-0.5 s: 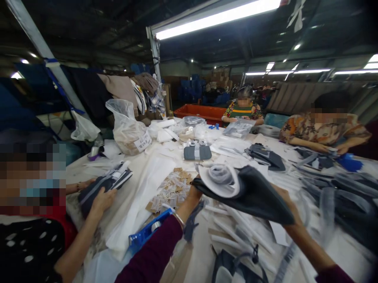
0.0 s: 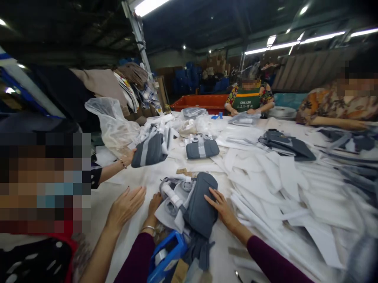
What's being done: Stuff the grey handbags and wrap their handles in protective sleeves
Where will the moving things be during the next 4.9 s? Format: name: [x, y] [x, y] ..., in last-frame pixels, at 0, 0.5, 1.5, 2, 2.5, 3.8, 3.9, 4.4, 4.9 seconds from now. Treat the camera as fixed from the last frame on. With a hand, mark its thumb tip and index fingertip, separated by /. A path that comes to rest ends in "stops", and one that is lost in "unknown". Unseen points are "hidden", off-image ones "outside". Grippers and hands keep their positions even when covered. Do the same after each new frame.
grey handbag with tissue under flap: [190, 203] [109, 230] stops
right hand: [219, 206]/[206, 196] outside outside unknown

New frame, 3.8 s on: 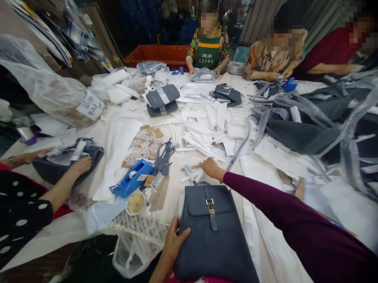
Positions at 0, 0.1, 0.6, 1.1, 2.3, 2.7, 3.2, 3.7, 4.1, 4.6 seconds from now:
grey flap handbag with buckle: [213, 234] [213, 234] [215, 232] [214, 231] [213, 225] [212, 224] [209, 225] [211, 226] [210, 226] [208, 224]
left hand: [190, 228]/[187, 218] [190, 227]/[187, 218] [189, 216]/[180, 200] [194, 200]/[198, 192] [208, 220]/[209, 212] [191, 202]/[185, 195] [191, 197]/[188, 191] [201, 192]/[199, 187] [199, 192]/[206, 187] [205, 191]/[202, 190]
right hand: [205, 167]/[202, 166] [208, 157]/[205, 155] [222, 194]/[218, 176] [219, 205]/[215, 194] [217, 171]/[219, 176] [228, 192]/[231, 189] [226, 211]/[232, 198] [227, 208]/[233, 196] [217, 197]/[215, 186] [209, 193]/[207, 190]

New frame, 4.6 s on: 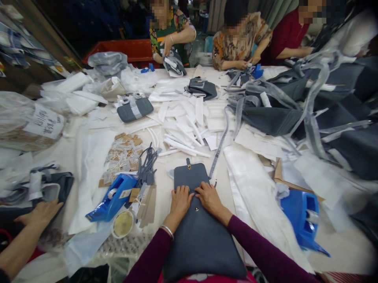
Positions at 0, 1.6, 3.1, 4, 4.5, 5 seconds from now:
grey flap handbag with buckle: [200, 228] [203, 214] [202, 218] stops
translucent white tissue sheet: hidden hidden [325, 172] [308, 168] stops
left hand: [192, 194]/[189, 193] [201, 207]/[200, 193] stops

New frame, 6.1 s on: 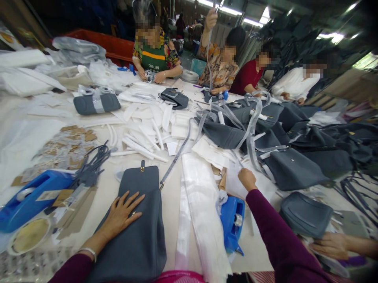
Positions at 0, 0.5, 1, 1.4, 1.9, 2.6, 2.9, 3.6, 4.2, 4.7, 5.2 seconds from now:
grey flap handbag with buckle: [135, 230] [134, 229] [129, 236] [124, 242] [126, 240] [130, 235] [129, 234] [128, 233] [129, 221] [128, 204] [131, 191]
translucent white tissue sheet: [239, 179] [200, 180] [124, 209] [121, 219] [130, 215] [134, 215] [134, 215] [133, 216] [131, 219] [129, 210] [131, 212]
right hand: [242, 174]/[241, 174] [198, 186]/[195, 183] [127, 224]/[122, 229] [108, 235]/[109, 226] [130, 217]/[129, 203] [135, 212]/[140, 196] [135, 205]/[144, 196] [143, 194]/[142, 194] [149, 194]/[148, 198] [133, 160]/[131, 162] [107, 141]/[107, 138]

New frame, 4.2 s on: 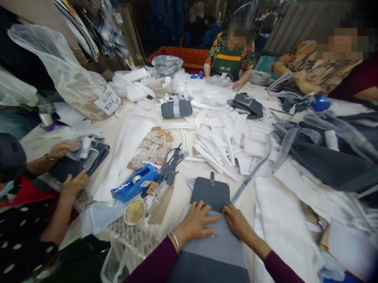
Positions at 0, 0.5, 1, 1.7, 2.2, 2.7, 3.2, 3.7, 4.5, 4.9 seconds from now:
grey flap handbag with buckle: [211, 240] [212, 221] [202, 200] [212, 245] [212, 245] [213, 248] [209, 273] [211, 278] [213, 278] [215, 273]
translucent white tissue sheet: [213, 238] [214, 230] [214, 232] [215, 235] [216, 237] [218, 237] [208, 252] [207, 257] [217, 261] [219, 261]
white foam strip: [186, 140] [186, 140] [184, 137] [205, 205] hidden hidden hidden hidden hidden hidden
left hand: [218, 238]/[222, 218] [216, 239]/[220, 217] [210, 220]/[215, 213] [218, 237]/[220, 212] [219, 238]/[216, 210] [218, 238]/[218, 213] [216, 245]/[217, 221] [206, 262]/[200, 217] [203, 257]/[192, 213] [202, 255]/[192, 213]
right hand: [227, 215]/[225, 218] [209, 170]/[206, 170] [186, 144]/[185, 141] [225, 209]/[218, 210] [219, 213]/[218, 215] [215, 185]/[215, 179] [219, 229]/[216, 227] [213, 247]/[212, 241] [212, 248]/[221, 248] [214, 247]/[219, 251]

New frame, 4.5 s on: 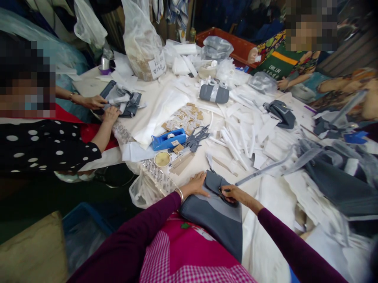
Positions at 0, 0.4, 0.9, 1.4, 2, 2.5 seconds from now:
grey flap handbag with buckle: [216, 212] [216, 212] [214, 206] [215, 203] [218, 209] [218, 208]
translucent white tissue sheet: [220, 206] [221, 207] [209, 198] [208, 193] [224, 203] hidden
left hand: [210, 200]/[207, 173] [209, 200]/[207, 174] [207, 195]/[207, 173] [206, 191]/[208, 170] [212, 198]/[220, 201] unknown
right hand: [222, 194]/[227, 198] [220, 197]/[224, 201] [217, 198]/[214, 197] [215, 191]/[214, 191] [222, 195]/[220, 196] [224, 195]/[224, 196]

